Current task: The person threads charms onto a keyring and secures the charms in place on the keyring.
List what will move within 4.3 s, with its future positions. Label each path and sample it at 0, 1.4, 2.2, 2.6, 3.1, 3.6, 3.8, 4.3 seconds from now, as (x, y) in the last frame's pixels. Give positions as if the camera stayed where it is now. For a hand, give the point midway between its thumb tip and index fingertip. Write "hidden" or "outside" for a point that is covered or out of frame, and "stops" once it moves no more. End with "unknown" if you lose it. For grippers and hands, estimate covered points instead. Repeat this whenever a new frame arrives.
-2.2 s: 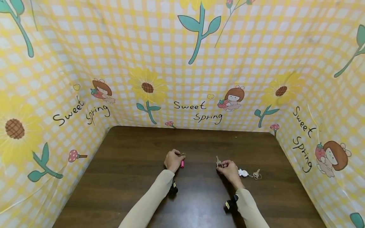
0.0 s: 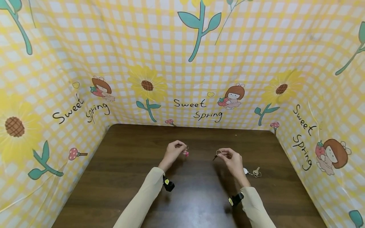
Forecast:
pink charm: (186, 153) (193, 154) (197, 153) (198, 154) (197, 157) (196, 157) hidden hidden
metal keyring with key: (218, 155) (206, 149) (202, 151) stops
left hand: (180, 146) (189, 144) (190, 144) (192, 147) (192, 148) (194, 150) stops
right hand: (212, 152) (201, 144) (197, 145) (196, 146) stops

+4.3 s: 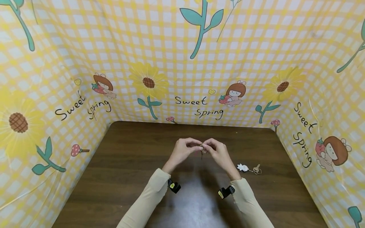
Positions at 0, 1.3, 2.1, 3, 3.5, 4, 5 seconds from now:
left hand: (196, 145) (196, 148) (193, 148) (191, 146) (192, 148) (191, 146) (188, 147)

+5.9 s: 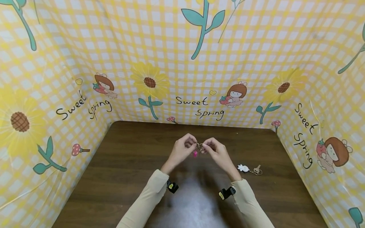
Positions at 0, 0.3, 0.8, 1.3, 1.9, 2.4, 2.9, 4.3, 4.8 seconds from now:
pink charm: (195, 153) (194, 154) (193, 153) (194, 154) (193, 152) (195, 152) (196, 153) (220, 156) (227, 157)
metal keyring with key: (201, 148) (201, 148) (199, 148) (198, 148) (197, 147) (200, 146) (201, 147) (220, 150) (232, 151)
left hand: (191, 144) (191, 144) (190, 144) (188, 141) (188, 139) (191, 141) (191, 143) (185, 146) (184, 148)
right hand: (197, 144) (197, 145) (196, 145) (195, 146) (194, 146) (196, 143) (198, 143) (216, 147) (227, 149)

